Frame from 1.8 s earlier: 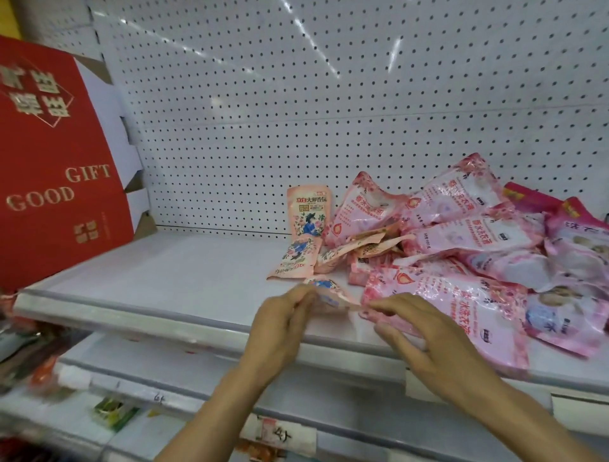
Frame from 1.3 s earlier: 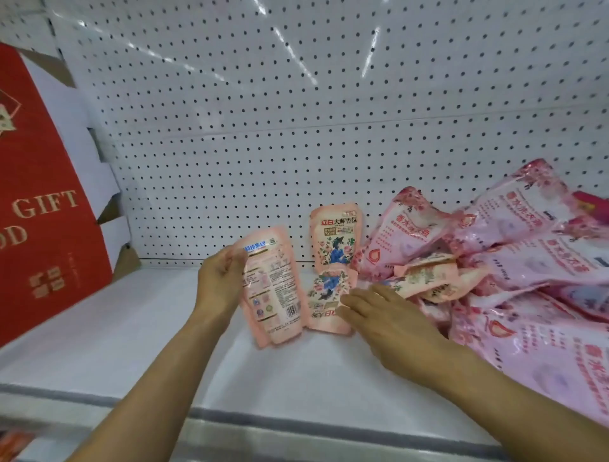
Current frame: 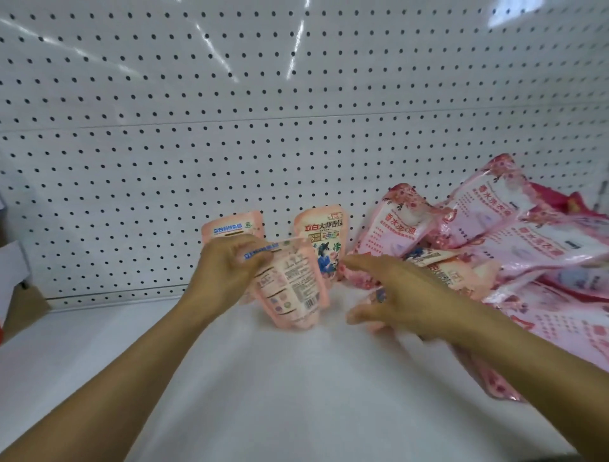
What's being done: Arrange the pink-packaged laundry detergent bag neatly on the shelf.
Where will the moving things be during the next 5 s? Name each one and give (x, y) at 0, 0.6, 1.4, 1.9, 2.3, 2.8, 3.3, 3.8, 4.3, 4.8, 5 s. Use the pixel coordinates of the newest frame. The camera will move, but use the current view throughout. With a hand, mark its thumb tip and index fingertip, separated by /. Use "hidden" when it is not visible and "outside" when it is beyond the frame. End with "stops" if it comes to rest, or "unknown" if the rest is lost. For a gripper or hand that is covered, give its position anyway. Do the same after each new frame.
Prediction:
small peach detergent pouch: (290, 284) (228, 241) stops
small peach detergent pouch: (433, 271) (387, 303) (264, 289) (239, 295) (246, 303) (330, 295) stops
small peach detergent pouch: (473, 276) (461, 280) (448, 283) (327, 256) (307, 278) (299, 244) stops
small peach detergent pouch: hidden hidden hidden (437, 291) (446, 289) (459, 285) (425, 274) (344, 294) (391, 317) stops
small peach detergent pouch: hidden hidden hidden (409, 274) (409, 274) (409, 274) (409, 274) (397, 276) (380, 244) (392, 287) (401, 311)
left hand: (269, 252)/(276, 251) (305, 269)/(292, 229) (249, 280)/(248, 277) (232, 284)/(231, 281) (237, 287)/(219, 275) (325, 269)/(308, 223) (388, 260)/(380, 259) (299, 281)/(293, 274) (298, 288)/(270, 235) (391, 338)/(388, 266) (394, 320)/(390, 289)
right hand: (344, 312)/(338, 258) (411, 300)/(421, 289) (437, 250)/(428, 255) (341, 217)/(352, 229) (320, 250)/(312, 243) (479, 286)/(438, 277) (411, 229)/(416, 248) (395, 279)/(393, 266) (390, 225)/(385, 230) (378, 262)/(360, 264) (376, 275)/(368, 284)

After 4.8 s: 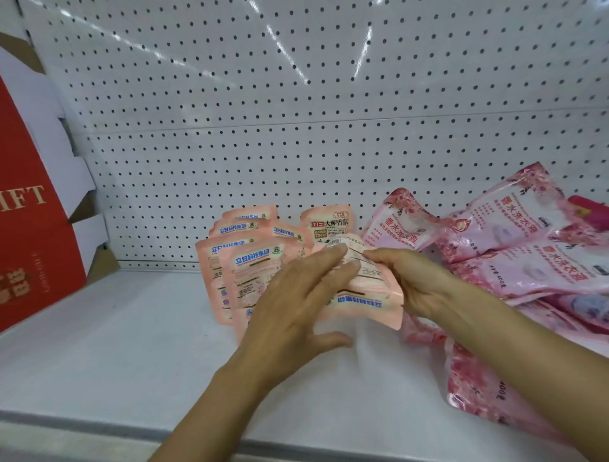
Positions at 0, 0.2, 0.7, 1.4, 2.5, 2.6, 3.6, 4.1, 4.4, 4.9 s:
small peach detergent pouch: (252, 281) (252, 281) (252, 281) (232, 291) (196, 264) (197, 264) (229, 300) stops
small peach detergent pouch: (364, 283) (363, 305) (316, 327) (303, 293) (282, 285) (286, 284) (311, 288) stops
light pink floral detergent bag: (398, 227) (398, 227) (398, 227) (398, 227) (325, 248) (328, 247) (373, 253) (366, 254) (384, 236) (384, 236)
light pink floral detergent bag: (504, 214) (504, 214) (504, 214) (504, 214) (504, 214) (504, 214) (497, 207) (408, 233) (421, 230) (421, 230)
light pink floral detergent bag: (538, 269) (538, 269) (538, 269) (538, 269) (538, 269) (538, 269) (538, 269) (538, 269) (538, 269) (566, 263)
left hand: (351, 327)/(350, 261) (345, 308)/(346, 281) (296, 273)/(304, 293) (226, 271)/(220, 261) (285, 259)/(279, 248) (281, 258)/(279, 240) (357, 205)/(341, 211) (354, 202)/(350, 201) (427, 229)/(427, 206) (500, 284)/(496, 266)
right hand: (360, 259)/(345, 260) (354, 271)/(346, 278) (331, 299)/(324, 294) (332, 242)/(322, 268) (320, 207)/(338, 208) (323, 205)/(336, 210) (502, 171)/(524, 184) (387, 188)/(389, 192) (422, 200)/(412, 184) (582, 246)/outside

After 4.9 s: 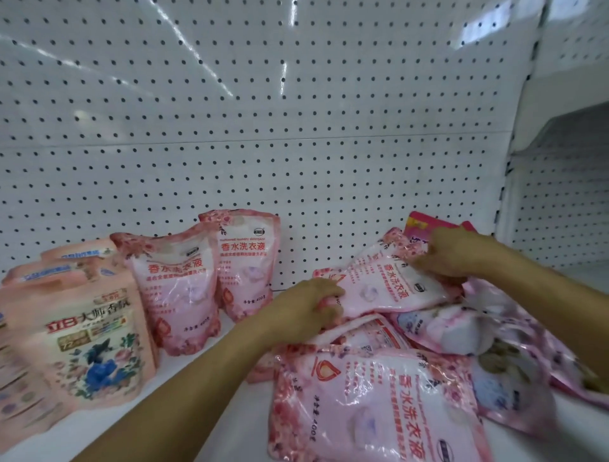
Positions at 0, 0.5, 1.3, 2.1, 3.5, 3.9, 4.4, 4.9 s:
light pink floral detergent bag: (385, 281) (366, 274) (319, 261) (253, 290) outside stops
light pink floral detergent bag: (285, 351) (263, 378) (216, 330) (168, 319) (141, 271) stops
light pink floral detergent bag: (376, 405) (376, 405) (376, 405) (376, 405) (303, 372) (122, 363) (114, 383) (49, 361)
hot pink baby-print detergent bag: (445, 327) (445, 327) (445, 327) (445, 327) (445, 327) (406, 304) (424, 325) (361, 396)
left hand: (339, 306)/(343, 286) (304, 343)/(284, 324) (214, 313)/(214, 305) (164, 298)/(132, 286) (264, 360)/(268, 372) (76, 376)/(76, 413) (116, 411)/(40, 411) (345, 360)/(356, 374)
right hand: (408, 260)/(435, 267) (399, 231)/(406, 239) (316, 194)/(321, 202) (248, 233)/(249, 226) (371, 362)/(381, 355) (408, 361)/(413, 293) (433, 366)/(434, 354) outside

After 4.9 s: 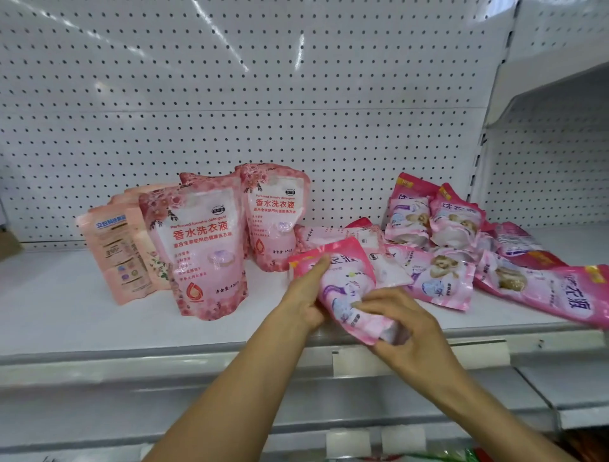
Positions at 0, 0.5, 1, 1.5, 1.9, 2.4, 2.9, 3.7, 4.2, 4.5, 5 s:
light pink floral detergent bag: (388, 271) (388, 271) (343, 274) (347, 230) (317, 230) (306, 225) (303, 222) (311, 219) (324, 171) stops
light pink floral detergent bag: (335, 238) (335, 238) (335, 238) (335, 238) (335, 238) (351, 230) (357, 206) (327, 199) (326, 168) stops
hot pink baby-print detergent bag: (347, 291) (257, 239) (256, 252) (265, 246) (275, 245) stops
hot pink baby-print detergent bag: (433, 276) (433, 276) (433, 276) (433, 276) (433, 276) (433, 276) (433, 276) (433, 276) (440, 248) (446, 234) (427, 190)
hot pink baby-print detergent bag: (360, 224) (360, 224) (360, 224) (360, 224) (360, 224) (360, 224) (360, 224) (360, 224) (360, 224) (360, 224) (377, 242)
left hand: (336, 253)/(344, 271) (248, 204)/(255, 216) (231, 211)/(224, 219) (234, 195)/(229, 168) (288, 191)/(274, 159) (267, 181)/(275, 185) (270, 176)/(271, 175) (285, 181)/(277, 175) (361, 236)/(362, 217) (365, 261)/(343, 244) (333, 179)/(331, 181)
right hand: (359, 339)/(353, 309) (345, 285)/(346, 261) (378, 283)/(392, 270) (364, 186)/(369, 192) (307, 181)/(314, 186) (354, 253)/(356, 237) (358, 192)/(364, 190) (321, 172)/(314, 147) (381, 255)/(394, 247) (380, 235)/(389, 235) (360, 239)/(363, 234)

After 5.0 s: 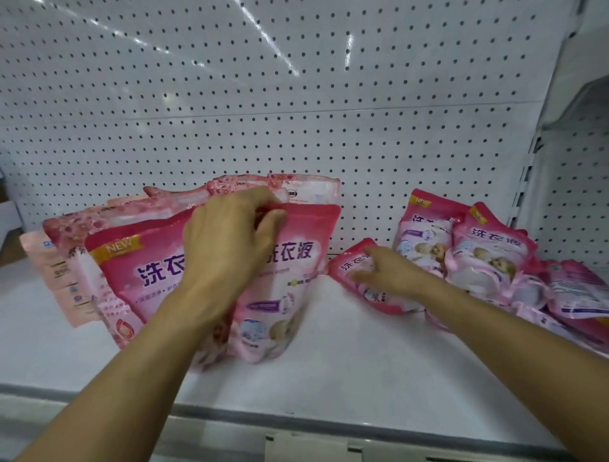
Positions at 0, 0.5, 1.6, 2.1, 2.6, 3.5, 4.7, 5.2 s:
hot pink baby-print detergent bag: (278, 283) (263, 284) (254, 289) (259, 301) (230, 280) stops
hot pink baby-print detergent bag: (371, 278) (378, 326) (320, 263) (317, 261) (330, 269) (303, 254) stops
hot pink baby-print detergent bag: (425, 233) (425, 233) (425, 233) (425, 233) (389, 266) (406, 250) (356, 185) (356, 185)
hot pink baby-print detergent bag: (487, 252) (487, 252) (487, 252) (487, 252) (487, 252) (487, 252) (484, 254) (475, 221)
left hand: (284, 205)/(285, 206) (250, 208)/(241, 211) (226, 212)/(223, 217) (247, 227)/(251, 191) (327, 242)/(322, 197) (394, 201)/(386, 197) (440, 220)/(438, 189) (466, 184)/(436, 181)
right hand: (347, 273)/(356, 264) (344, 287)/(366, 295) (313, 201)/(319, 213) (319, 200)/(324, 211) (390, 215)/(390, 217) (412, 190)/(418, 188) (516, 225)/(523, 224) (482, 173)/(479, 170)

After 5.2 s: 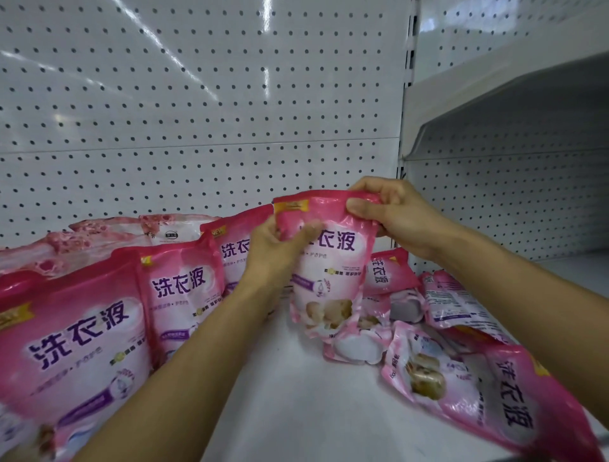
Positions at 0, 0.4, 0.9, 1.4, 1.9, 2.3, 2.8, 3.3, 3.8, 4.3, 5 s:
hot pink baby-print detergent bag: (325, 262) (257, 306) (223, 328) (217, 337) (208, 340) (216, 327) (285, 360) stops
hot pink baby-print detergent bag: (385, 271) (359, 277) (321, 262) (289, 275) stops
hot pink baby-print detergent bag: (362, 338) (362, 338) (362, 338) (362, 338) (358, 323) (348, 309) (355, 312) (319, 324) (299, 332) (302, 341) (313, 340)
hot pink baby-print detergent bag: (485, 389) (485, 389) (485, 389) (485, 389) (485, 389) (485, 389) (485, 389) (490, 393) (474, 351) (336, 302) (323, 290)
left hand: (328, 220)/(310, 215) (242, 246)/(239, 239) (216, 266)/(209, 242) (219, 274)/(219, 252) (248, 336)/(247, 283) (268, 337)/(267, 297) (357, 293)/(320, 271) (316, 282)/(303, 293) (277, 269)/(260, 272) (295, 279)/(263, 265) (300, 295)/(227, 248)
right hand: (344, 207)/(340, 204) (388, 261)/(412, 270) (341, 216)/(342, 220) (306, 210)/(311, 238) (365, 299)/(381, 302) (361, 266)/(361, 264) (383, 281)/(389, 281) (503, 337)/(516, 334) (468, 279)/(489, 285) (321, 227)/(321, 246) (341, 286)/(328, 274)

